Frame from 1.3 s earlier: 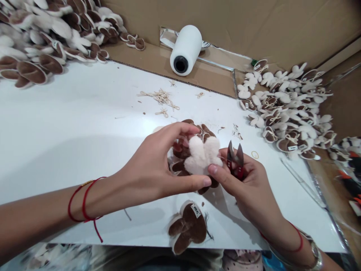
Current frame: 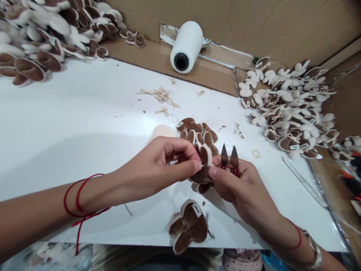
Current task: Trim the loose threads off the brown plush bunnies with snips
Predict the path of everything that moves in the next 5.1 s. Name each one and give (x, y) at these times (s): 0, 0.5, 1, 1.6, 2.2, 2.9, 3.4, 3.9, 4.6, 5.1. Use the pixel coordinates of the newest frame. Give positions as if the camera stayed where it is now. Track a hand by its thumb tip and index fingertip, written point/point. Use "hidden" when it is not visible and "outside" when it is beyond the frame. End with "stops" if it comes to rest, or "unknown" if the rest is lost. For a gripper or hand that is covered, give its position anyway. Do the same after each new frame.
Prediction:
red-handled thread snips: (230, 163) (221, 162) (219, 168) (223, 178) (225, 178) (236, 165) (241, 161) (238, 160) (235, 164) (224, 162)
brown and white plush bunny: (202, 164) (197, 172) (194, 180) (193, 182) (194, 179) (204, 169) (208, 166) (205, 163) (206, 175) (204, 172)
left hand: (203, 163)/(195, 174) (199, 157)/(197, 171) (192, 155)/(198, 168) (189, 162)/(199, 172) (190, 162)/(198, 168) (195, 144)/(194, 152) (203, 162)/(195, 171) (195, 154)/(191, 162) (191, 164)/(193, 175) (195, 161)/(196, 169)
right hand: (206, 167)/(209, 173) (201, 170)/(214, 180) (213, 167)/(214, 187) (203, 175)/(209, 194) (203, 177)/(209, 195) (208, 171)/(216, 178) (211, 167)/(219, 172) (209, 162)/(219, 170) (210, 168)/(218, 179) (204, 173)/(217, 183)

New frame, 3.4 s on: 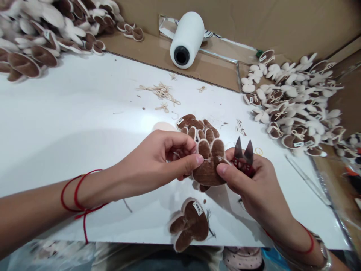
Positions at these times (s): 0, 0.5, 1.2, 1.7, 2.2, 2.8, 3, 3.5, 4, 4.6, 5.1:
red-handled thread snips: (244, 159) (241, 158) (238, 162) (227, 160) (231, 164) (230, 161) (232, 162) (227, 169) (230, 168) (226, 171) (219, 180)
brown and white plush bunny: (210, 164) (206, 161) (208, 173) (205, 170) (207, 174) (210, 177) (212, 178) (199, 176) (201, 175) (198, 179) (191, 180)
left hand: (205, 160)/(196, 169) (196, 151)/(191, 160) (192, 162)/(194, 174) (196, 159)/(197, 167) (196, 169)/(204, 173) (193, 166)/(199, 171) (202, 172)/(199, 173) (190, 156)/(192, 168) (202, 152)/(201, 160) (194, 158)/(193, 174) (189, 149)/(186, 164)
right hand: (212, 165)/(221, 170) (210, 160)/(220, 169) (212, 167)/(219, 177) (205, 172)/(218, 182) (207, 172)/(210, 185) (205, 177)/(211, 181) (208, 174)/(212, 179) (202, 175)/(229, 189) (204, 175)/(231, 191) (202, 177)/(226, 191) (196, 187)/(220, 199)

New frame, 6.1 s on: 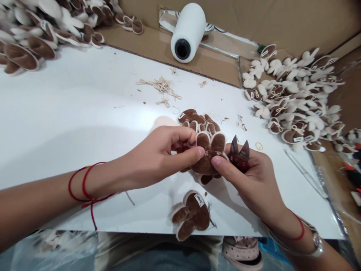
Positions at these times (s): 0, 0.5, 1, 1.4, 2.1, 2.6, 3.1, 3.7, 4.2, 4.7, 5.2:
red-handled thread snips: (239, 156) (222, 158) (214, 158) (214, 157) (211, 155) (210, 153) (237, 148) (238, 151) (239, 150) (249, 160) (237, 171)
brown and white plush bunny: (208, 154) (202, 140) (203, 141) (203, 142) (203, 142) (203, 143) (206, 150) (206, 158) (207, 158) (211, 153) (206, 160)
left hand: (205, 152)/(198, 164) (202, 140)/(195, 150) (200, 141)/(192, 150) (202, 145)/(198, 152) (205, 150)/(206, 157) (205, 150)/(205, 158) (201, 150)/(198, 160) (202, 157)/(202, 165) (201, 156)/(204, 164) (199, 153)/(200, 160) (192, 161)/(192, 167)
right hand: (211, 158)/(233, 177) (224, 155)/(225, 143) (215, 155)/(223, 149) (214, 155)/(222, 150) (212, 155)/(225, 156) (211, 154)/(227, 160) (216, 151)/(218, 150) (210, 156)/(218, 168) (209, 155)/(213, 163) (210, 161)/(218, 171) (200, 172)/(209, 184)

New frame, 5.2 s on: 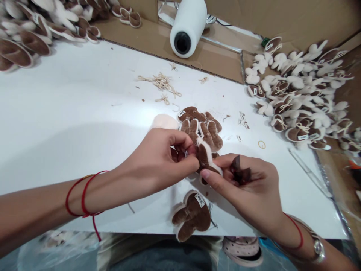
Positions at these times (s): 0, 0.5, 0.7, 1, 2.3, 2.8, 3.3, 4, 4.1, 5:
red-handled thread snips: (240, 172) (241, 159) (241, 153) (244, 151) (249, 147) (240, 140) (284, 115) outside (334, 115) (266, 156)
brown and white plush bunny: (207, 160) (207, 157) (208, 156) (209, 156) (213, 151) (211, 135) (218, 126) stops
brown and white plush bunny: (279, 123) (279, 123) (279, 123) (279, 123) (279, 123) (279, 123) (279, 123) (279, 123) (279, 123) (223, 144)
left hand: (192, 161)/(192, 167) (197, 159)/(192, 165) (200, 158)/(192, 163) (200, 159)/(194, 163) (198, 161)/(191, 167) (208, 237)/(192, 232) (186, 218)/(179, 212) (197, 185)/(180, 196) (198, 182)/(181, 195) (202, 133)/(204, 133)
right hand: (201, 172)/(211, 185) (208, 162)/(209, 171) (210, 158)/(216, 171) (216, 155)/(223, 171) (221, 147)/(219, 158) (218, 140)/(222, 122) (256, 118)/(260, 107) (348, 105)/outside (306, 110)/(313, 114) (245, 141)/(232, 140)

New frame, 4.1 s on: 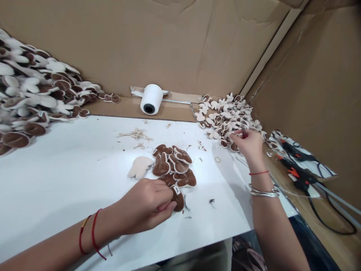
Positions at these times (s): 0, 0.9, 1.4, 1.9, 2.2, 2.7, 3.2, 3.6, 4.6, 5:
red-handled thread snips: (244, 133) (203, 168) (188, 178) (187, 193) (190, 191) (189, 181) (195, 175) (192, 171) (186, 187) (178, 190)
brown and white plush bunny: (226, 141) (178, 167) (177, 176) (181, 197) (182, 198) (185, 204) (192, 200) (183, 185) (169, 189) (167, 189)
cream string bow: hidden (179, 161) (173, 174) (174, 184) (174, 186) (172, 190) (156, 157) hidden hidden hidden
left hand: (172, 202)/(159, 215) (162, 165)/(167, 165) (167, 177)/(162, 177) (173, 191)/(167, 203) (173, 195)/(167, 210) (179, 195)/(164, 216) (160, 157)/(154, 178) (137, 141)/(127, 125) (167, 183)/(158, 190) (166, 181)/(155, 191)
right hand: (232, 133)/(236, 135) (191, 163)/(183, 164) (165, 188)/(170, 184) (164, 211)/(177, 204) (164, 216)/(181, 211) (173, 211)/(182, 213) (187, 197)/(195, 202) (177, 189)/(181, 190) (179, 174)/(182, 207) (172, 180)/(187, 212)

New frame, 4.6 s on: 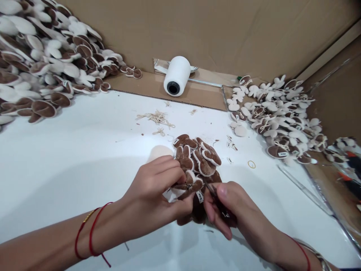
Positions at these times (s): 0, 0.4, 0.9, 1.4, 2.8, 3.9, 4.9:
red-handled thread snips: (219, 202) (205, 201) (198, 199) (213, 204) (231, 182) (219, 186) (236, 190)
brown and white plush bunny: (188, 187) (186, 186) (185, 191) (187, 196) (200, 184) (204, 201) (200, 189)
left hand: (192, 188)/(180, 197) (190, 185)/(176, 198) (187, 189)/(177, 201) (193, 199)/(180, 207) (194, 187)/(188, 195) (200, 204)/(205, 189) (200, 204)/(206, 178)
right hand: (211, 182)/(209, 225) (200, 188)/(214, 232) (197, 191)/(212, 232) (208, 185)/(218, 230) (204, 189)/(211, 195) (204, 185)/(203, 201) (204, 199)/(210, 211)

